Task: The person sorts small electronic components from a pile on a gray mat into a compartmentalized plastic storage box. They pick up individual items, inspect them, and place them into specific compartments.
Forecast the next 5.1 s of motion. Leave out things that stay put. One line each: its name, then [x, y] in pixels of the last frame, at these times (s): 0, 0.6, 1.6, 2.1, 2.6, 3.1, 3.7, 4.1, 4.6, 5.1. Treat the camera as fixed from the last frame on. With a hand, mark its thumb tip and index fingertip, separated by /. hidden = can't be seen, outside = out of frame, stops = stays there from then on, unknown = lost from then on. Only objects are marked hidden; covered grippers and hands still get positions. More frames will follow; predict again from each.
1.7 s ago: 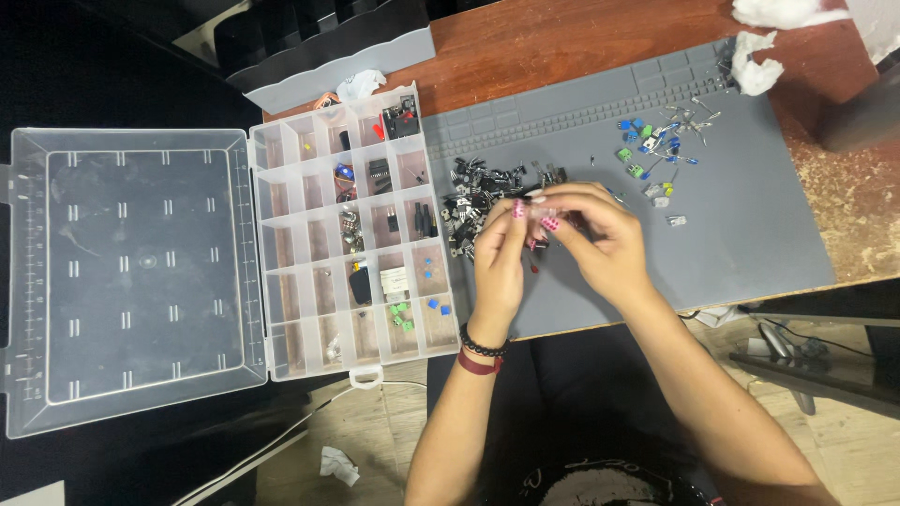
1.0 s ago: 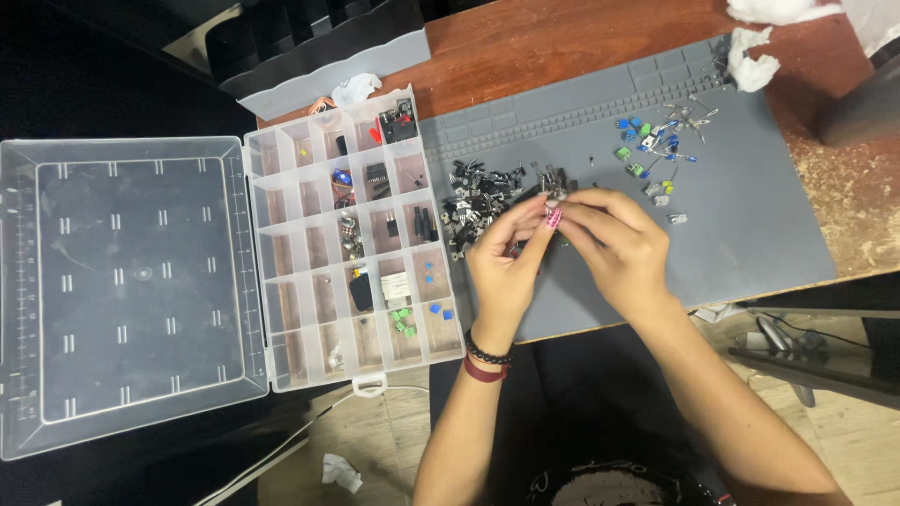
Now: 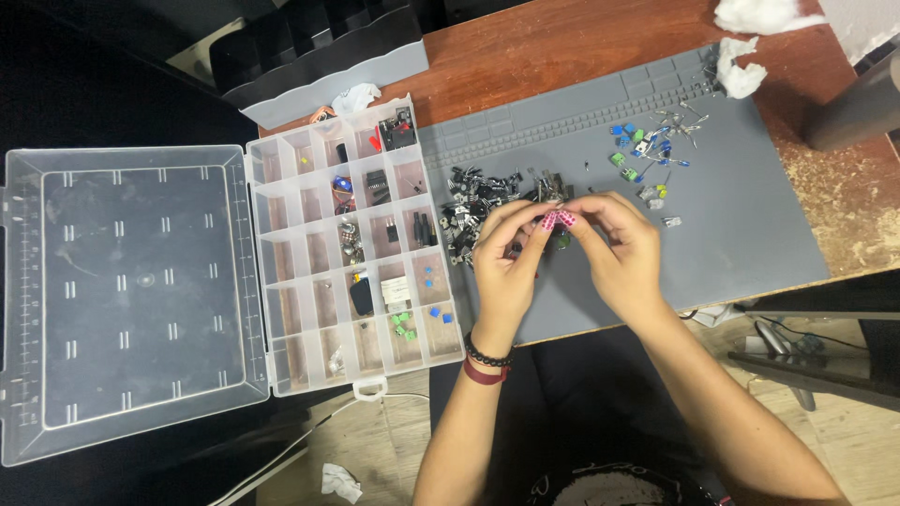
small clear LED: [558, 209] [540, 213] hidden hidden hidden hidden hidden hidden hidden hidden
left hand: [549, 228]/[549, 209] [536, 226]/[537, 225] [541, 229]/[546, 238] [542, 234]/[540, 253] [536, 234]/[539, 252] [534, 232]/[549, 240] [532, 232]/[552, 230] [537, 228]/[555, 234] [537, 230]/[553, 235] [542, 231]/[549, 221]
right hand: [568, 222]/[566, 215] [549, 246]/[553, 219] [385, 359]/[373, 349] [336, 390]/[338, 388] [343, 405]/[328, 370] [548, 283]/[548, 265] [661, 236]/[673, 227] [606, 213]/[620, 197] [592, 211]/[606, 209] [585, 209]/[585, 232]

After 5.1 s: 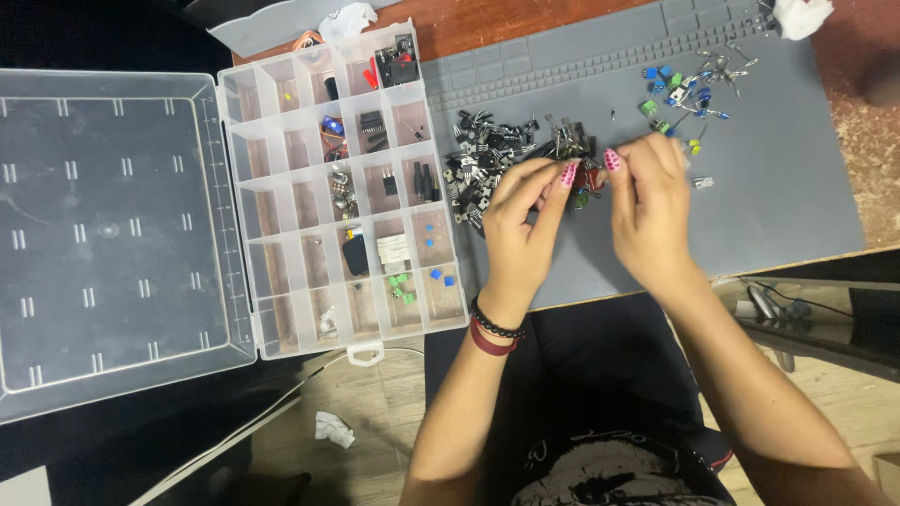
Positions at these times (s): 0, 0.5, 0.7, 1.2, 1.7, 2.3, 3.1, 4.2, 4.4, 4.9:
left hand: [564, 183]/[572, 172] [567, 186]/[574, 183] [548, 185]/[560, 194] [573, 191]/[580, 196] [555, 186]/[562, 223] [585, 192]/[588, 163] [590, 196]/[581, 188] [598, 213]/[580, 209] [598, 215]/[587, 208] [599, 212]/[596, 201]
right hand: [612, 160]/[608, 186] [586, 166]/[588, 196] [572, 182]/[571, 195] [587, 174]/[578, 208] [574, 196]/[566, 195] [597, 175]/[581, 186] [581, 202]/[585, 188] [583, 209]/[586, 193] [582, 209]/[588, 194] [584, 204]/[595, 190]

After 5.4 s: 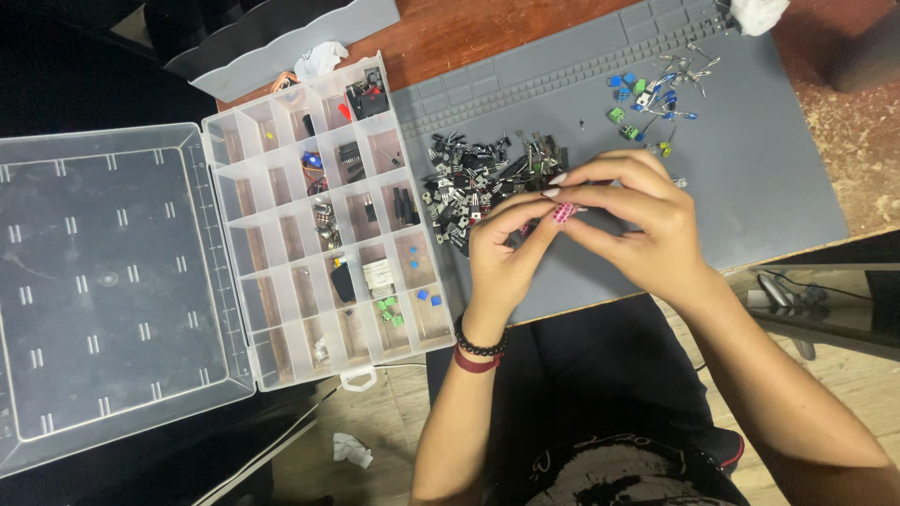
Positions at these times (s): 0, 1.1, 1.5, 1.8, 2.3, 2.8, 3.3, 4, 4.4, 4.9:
tiny component with silver wire leads: [574, 208] [570, 189] [563, 196] [539, 203] [550, 187] [527, 198] [510, 177] hidden hidden hidden
left hand: [566, 223]/[565, 215] [557, 208]/[561, 188] [547, 207]/[549, 202] [526, 204]/[539, 211] [542, 207]/[537, 182] [515, 207]/[522, 207] [505, 208]/[520, 205] [535, 209]/[533, 214] [538, 210]/[537, 217] [534, 225]/[533, 220]
right hand: [554, 221]/[558, 205] [584, 187]/[583, 206] [579, 198]/[578, 205] [554, 220]/[561, 205] [566, 196]/[569, 195] [545, 207]/[551, 191] [531, 188]/[528, 190] [292, 309]/[299, 312] [301, 280]/[302, 288] [422, 158]/[427, 157]

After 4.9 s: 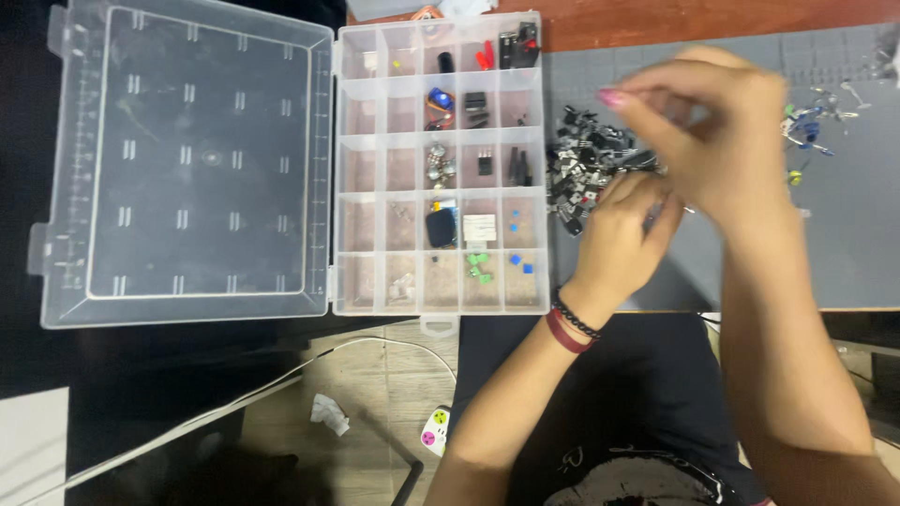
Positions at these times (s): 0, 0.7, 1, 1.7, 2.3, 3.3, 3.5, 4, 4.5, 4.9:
left hand: [675, 208]/[671, 204] [666, 185]/[672, 196] [671, 179]/[674, 192] [679, 197]/[685, 195] [683, 188]/[682, 210] [701, 200]/[696, 202] stops
right hand: [609, 104]/[617, 105] [702, 214]/[709, 188] [700, 210]/[707, 191] [698, 193]/[697, 185] [708, 192]/[687, 220] [710, 195]/[695, 207] [706, 197]/[693, 213] [721, 193]/[694, 222] stops

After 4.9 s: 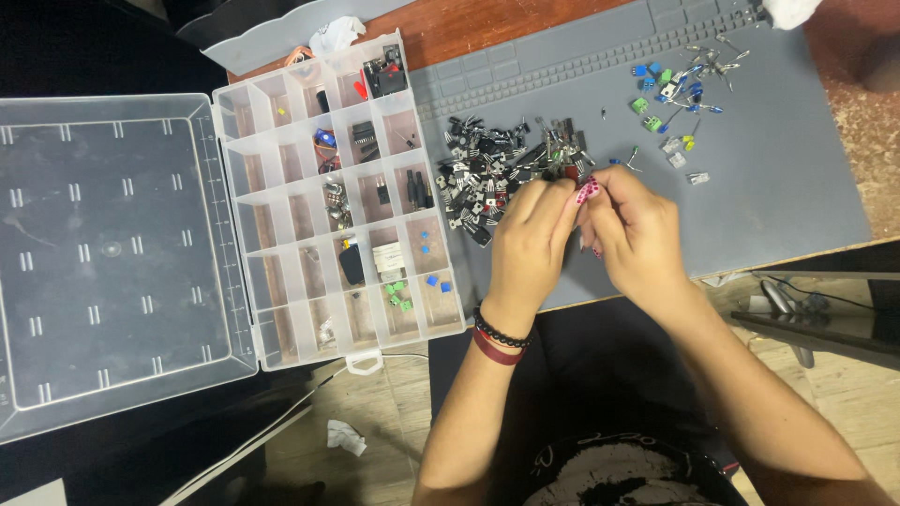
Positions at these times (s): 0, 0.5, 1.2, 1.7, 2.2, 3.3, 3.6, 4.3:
red film capacitor: hidden hidden [561, 196] [569, 197] [588, 182] [588, 200] [567, 186] [578, 190]
left hand: [577, 203]/[581, 198] [577, 203]/[580, 198] [542, 195]/[562, 213] [550, 198]/[570, 218] [565, 194]/[575, 175] [603, 219]/[595, 194] [577, 204]/[576, 180] [573, 197]/[563, 152]
right hand: [595, 191]/[581, 217] [600, 192]/[573, 214] [567, 222]/[573, 196] [574, 210]/[577, 193] [601, 192]/[597, 181] [595, 198]/[585, 218] [619, 192]/[587, 214] [575, 211]/[579, 181]

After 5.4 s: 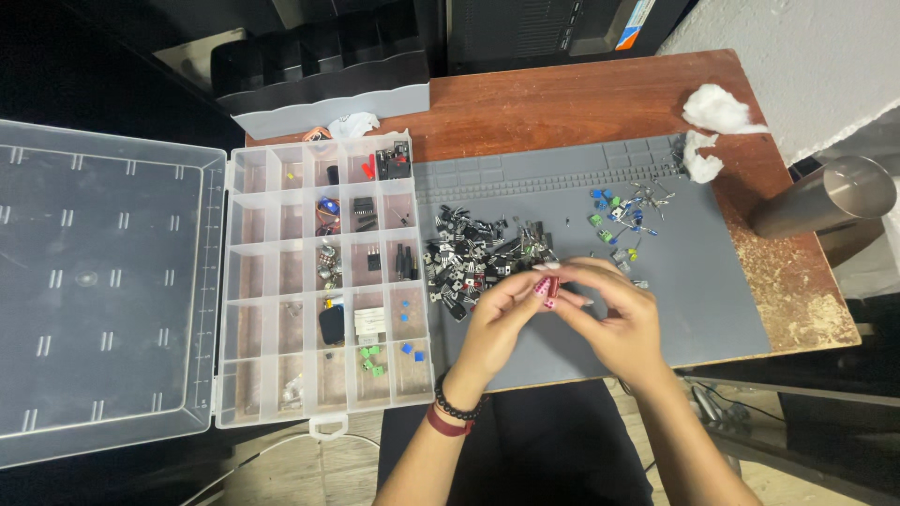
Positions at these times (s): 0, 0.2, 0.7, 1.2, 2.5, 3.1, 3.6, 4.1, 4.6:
red film capacitor: [551, 285] [557, 283] [546, 284] [563, 275] [524, 281] [543, 281] [540, 271] [536, 274] [532, 277]
left hand: [554, 293]/[568, 278] [556, 301]/[557, 277] [540, 288]/[560, 282] [543, 291]/[548, 265] [515, 276]/[529, 286] [531, 289]/[543, 286] [535, 288]/[542, 263] [494, 275]/[516, 278] [516, 283]/[539, 276]
right hand: [549, 309]/[560, 277] [551, 303]/[562, 264] [549, 301]/[550, 281] [578, 277]/[564, 285] [529, 296]/[531, 275] [560, 274]/[558, 273] [558, 271]/[541, 289] [510, 298]/[507, 271] [526, 286]/[533, 276]

